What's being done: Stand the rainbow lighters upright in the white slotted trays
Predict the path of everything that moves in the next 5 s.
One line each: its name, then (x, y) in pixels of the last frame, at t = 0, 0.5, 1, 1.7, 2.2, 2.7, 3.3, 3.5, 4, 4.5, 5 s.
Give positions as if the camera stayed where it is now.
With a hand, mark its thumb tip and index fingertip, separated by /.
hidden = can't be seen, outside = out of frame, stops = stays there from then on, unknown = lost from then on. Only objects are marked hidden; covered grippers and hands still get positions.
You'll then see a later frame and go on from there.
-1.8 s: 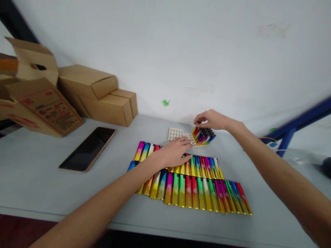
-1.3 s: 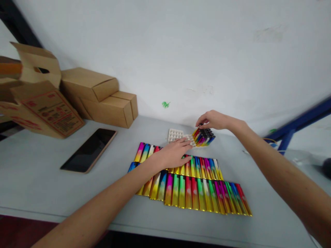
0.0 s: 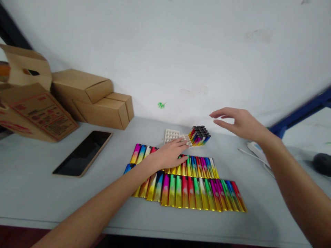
red and gold lighter: (238, 196) (238, 196) (241, 196) (244, 173) (219, 147) (213, 150) (216, 151) (214, 152) (211, 152) (205, 147) (187, 137)
left hand: (188, 158)/(189, 147) (188, 157)/(189, 147) (193, 157)/(193, 148) (191, 155)/(192, 149) (191, 157)/(193, 149) (191, 158)/(194, 149) (191, 159)/(193, 149) (191, 159)/(192, 149) (191, 159)/(193, 149) (205, 145)/(206, 141) (198, 129)/(195, 140)
right hand: (215, 122)/(211, 119) (242, 190)/(238, 181) (241, 191)/(237, 182) (244, 173)/(236, 168) (220, 140)/(213, 148) (213, 143)/(207, 147) (216, 143)/(213, 155) (212, 146)/(211, 156) (212, 142)/(206, 155) (209, 149)/(206, 144) (216, 144)/(219, 132)

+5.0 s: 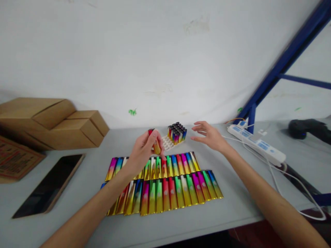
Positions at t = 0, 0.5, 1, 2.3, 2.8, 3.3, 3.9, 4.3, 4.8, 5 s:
red and gold lighter: (154, 141) (161, 149) (159, 149) (167, 142) (176, 140) (176, 143) stops
blue and gold lighter: (215, 184) (215, 184) (215, 184) (215, 184) (215, 184) (215, 184) (215, 184) (217, 185) (208, 166) (179, 158)
white slotted tray with lighters: (173, 138) (174, 138) (183, 140) stops
left hand: (159, 131)/(161, 142) (169, 145)/(170, 153) (169, 146)/(158, 157) (170, 143)/(170, 141) (178, 140)/(177, 138) (180, 144)/(180, 143) (199, 171)/(196, 162) (228, 204)/(222, 171) (217, 178)/(217, 156) (182, 146)/(183, 143)
right hand: (190, 139)/(193, 126) (181, 147)/(178, 123) (187, 149)/(187, 129) stops

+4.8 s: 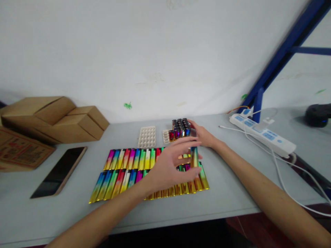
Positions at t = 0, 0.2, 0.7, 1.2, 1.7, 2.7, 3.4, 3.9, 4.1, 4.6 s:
blue and gold lighter: (194, 157) (166, 150) (153, 142) (148, 149) (149, 149) (165, 129) (168, 130) stops
left hand: (201, 169)/(204, 146) (166, 137)/(171, 134) (158, 144)/(159, 139) (156, 146)/(144, 158) (157, 146)/(147, 158) (165, 127)/(165, 124) (168, 131)/(172, 128) (168, 135)/(174, 128) (168, 136)/(174, 131) (167, 137)/(173, 133)

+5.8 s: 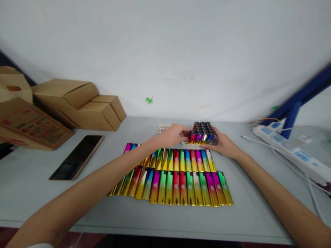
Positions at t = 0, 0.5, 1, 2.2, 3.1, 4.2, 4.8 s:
green and gold lighter: (226, 188) (226, 188) (228, 188) (194, 150) (183, 153) (189, 126) (190, 129)
left hand: (188, 139)/(193, 140) (189, 133)/(189, 129) (239, 210)/(237, 175) (204, 154)/(202, 152) (190, 153)/(179, 162) (190, 124)/(189, 122) (191, 128)/(190, 126)

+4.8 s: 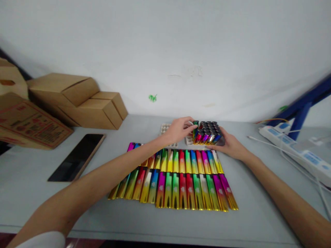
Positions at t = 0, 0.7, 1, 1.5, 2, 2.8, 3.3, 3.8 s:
magenta and gold lighter: (229, 192) (229, 192) (229, 192) (229, 192) (232, 199) (215, 155) (204, 155) (194, 157)
left hand: (197, 127)/(196, 125) (194, 134)/(200, 135) (193, 136)/(199, 136) (199, 130)/(199, 129) (247, 219)/(238, 188) (226, 162)/(230, 151) (215, 155)/(212, 151) (204, 156)/(193, 168)

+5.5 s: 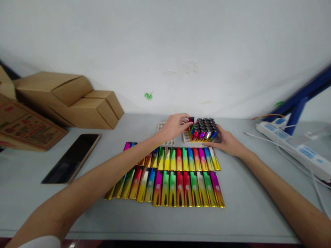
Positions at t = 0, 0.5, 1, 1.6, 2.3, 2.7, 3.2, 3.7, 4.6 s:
silver and gold lighter: (216, 159) (216, 159) (216, 159) (216, 159) (232, 164) (242, 166) (201, 143) (190, 146) (186, 121)
left hand: (193, 123)/(193, 121) (189, 129)/(196, 128) (184, 131)/(193, 120) (232, 184)/(224, 164) (234, 174)/(235, 160) (244, 172)/(240, 169) (218, 145)/(203, 156) (201, 145)/(187, 157) (191, 121)/(188, 123)

